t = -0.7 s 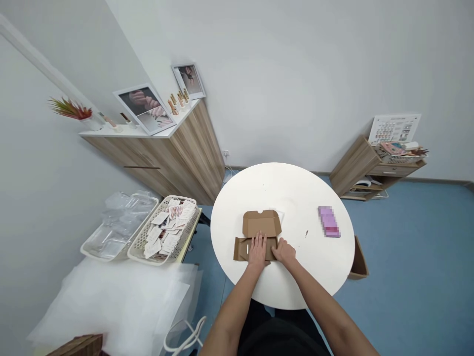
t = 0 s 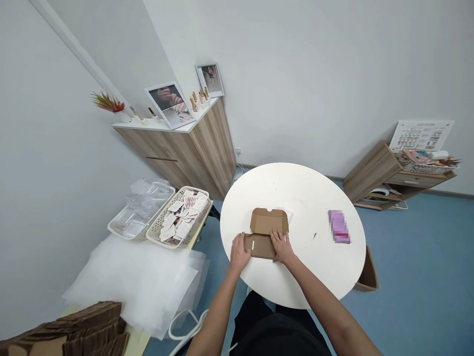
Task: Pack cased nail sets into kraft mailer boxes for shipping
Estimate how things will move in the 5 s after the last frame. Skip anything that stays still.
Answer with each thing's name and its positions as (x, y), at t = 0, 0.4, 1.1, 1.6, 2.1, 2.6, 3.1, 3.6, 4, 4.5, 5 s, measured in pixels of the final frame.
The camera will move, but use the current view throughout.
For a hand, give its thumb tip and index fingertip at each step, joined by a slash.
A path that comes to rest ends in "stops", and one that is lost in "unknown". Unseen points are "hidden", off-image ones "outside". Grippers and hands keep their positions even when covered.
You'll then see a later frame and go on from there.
kraft mailer box: (266, 235) (266, 235) (268, 234) (266, 234) (258, 231) (256, 222) (257, 221) (264, 225) (267, 225) (270, 223) (272, 223)
white foam-wrapped nail case: (289, 216) (289, 216) (289, 216) (289, 216) (289, 216) (280, 213) (281, 217) (272, 231) (269, 240) (272, 235) (269, 234)
left hand: (246, 250)/(246, 234) (243, 250)/(242, 248) (257, 246)/(256, 240) (251, 245)/(253, 243) (264, 256)/(258, 233) (259, 245)/(253, 224) (260, 244)/(253, 223) (269, 250)/(262, 226) (269, 253)/(267, 230) (266, 248)/(269, 230) (257, 214)/(253, 208)

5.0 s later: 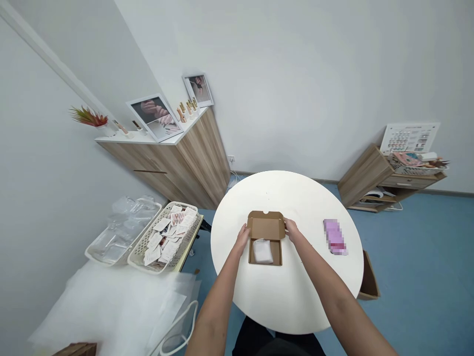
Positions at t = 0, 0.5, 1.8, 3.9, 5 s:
kraft mailer box: (266, 238) (267, 247) (267, 255) (266, 240) (265, 243)
left hand: (249, 229)/(245, 223) (250, 241)/(245, 228) (251, 266)/(253, 252) unknown
right hand: (283, 218)/(279, 221) (282, 235)/(277, 229) (282, 263)/(277, 249) (281, 233)/(284, 235) (283, 241)/(278, 231)

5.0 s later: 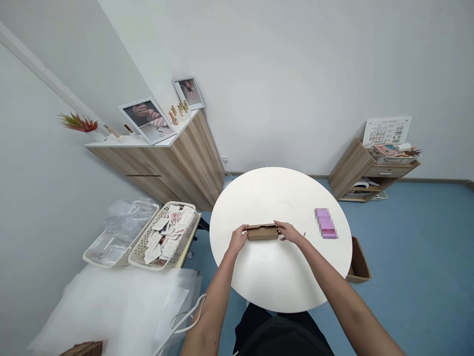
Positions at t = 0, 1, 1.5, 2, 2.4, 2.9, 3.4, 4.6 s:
kraft mailer box: (262, 232) (266, 240) (339, 260) (423, 292) (405, 267) (367, 242) (343, 239) (369, 242)
left hand: (246, 232)/(250, 226) (251, 244)/(257, 233) (325, 261)/(333, 253) (417, 292)/(415, 282) (388, 261)/(391, 252) (360, 246)/(363, 238) (339, 248)/(343, 241) (379, 260)/(380, 259)
right hand: (279, 229)/(273, 221) (282, 245)/(277, 236) (370, 280)/(365, 263) (473, 321)/(467, 300) (437, 279)/(435, 270) (375, 245)/(378, 240) (349, 239)/(350, 233) (377, 256)/(370, 256)

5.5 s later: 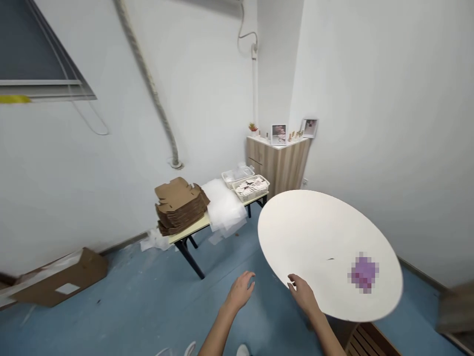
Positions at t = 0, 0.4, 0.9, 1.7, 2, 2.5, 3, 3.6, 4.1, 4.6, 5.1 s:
clear plastic nail case: hidden hidden hidden (243, 170) (242, 171) (255, 176) (277, 188) (273, 191) (250, 189) (231, 180) (233, 180)
left hand: (253, 282)/(257, 277) (220, 240)/(224, 239) (218, 198)/(222, 199) (224, 183)/(227, 183) (230, 178)/(230, 172) (257, 180)/(257, 172) (277, 188)/(281, 191) (270, 185)/(275, 188) (250, 184)/(251, 189) (228, 178)/(228, 182) (229, 176)/(230, 179)
right hand: (292, 284)/(288, 278) (249, 242)/(246, 241) (238, 191)/(237, 191) (245, 174)/(244, 172) (243, 172)/(243, 170) (257, 174)/(257, 175) (276, 189)/(279, 186) (281, 186)/(279, 189) (254, 180)/(253, 184) (247, 181)/(247, 179) (247, 173)/(246, 174)

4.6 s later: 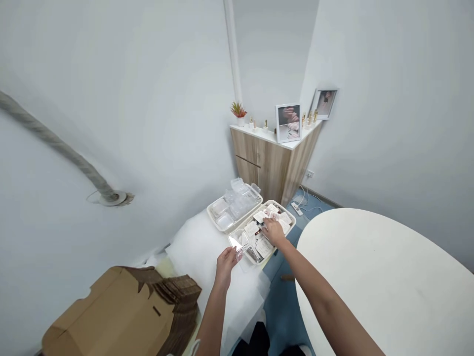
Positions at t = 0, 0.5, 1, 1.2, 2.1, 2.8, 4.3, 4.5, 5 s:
clear plastic nail case: (243, 247) (245, 243) (286, 235) (303, 240) (373, 293) (361, 301) (356, 278) stops
card of dark press-on nails: (265, 225) (260, 220) (292, 238) (313, 247) (374, 294) (361, 301) (356, 278) stops
white foam wrapping sheet: (211, 267) (211, 267) (211, 267) (211, 267) (211, 267) (211, 267) (225, 282) (220, 276) (213, 280)
left hand: (237, 247)/(237, 249) (237, 237)/(237, 238) (277, 233)/(276, 231) (299, 240)/(297, 238) (376, 302)/(371, 289) (363, 301)/(367, 302) (236, 337)/(232, 315) (233, 343)/(230, 315) (215, 310)/(220, 297)
right hand: (265, 227)/(262, 220) (264, 215)/(261, 214) (307, 236)/(303, 234) (331, 249)/(326, 247) (398, 306)/(391, 290) (378, 313)/(366, 300) (270, 302)/(263, 297) (247, 313)/(238, 303) (231, 299)/(226, 301)

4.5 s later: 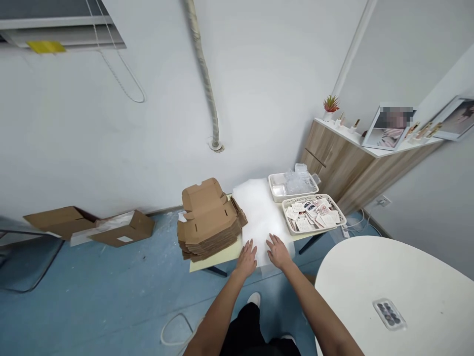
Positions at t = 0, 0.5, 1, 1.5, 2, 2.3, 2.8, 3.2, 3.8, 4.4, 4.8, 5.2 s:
clear plastic nail case: (389, 313) (389, 313) (389, 313) (389, 313) (389, 313) (389, 313) (389, 313) (389, 313) (387, 302) outside outside outside
card of dark press-on nails: (389, 313) (389, 313) (389, 313) (389, 313) (389, 313) (389, 313) (389, 313) (389, 313) (388, 303) outside outside outside
white foam wrapping sheet: (261, 220) (257, 216) (282, 243) outside outside outside outside outside outside outside outside outside
left hand: (253, 261)/(257, 247) (253, 233)/(258, 228) (308, 263)/(312, 268) outside outside (352, 345)/outside outside outside (377, 302)/(394, 300) outside outside outside
right hand: (271, 252)/(266, 242) (265, 235)/(260, 234) (335, 270)/(330, 261) outside outside outside outside outside outside outside outside outside

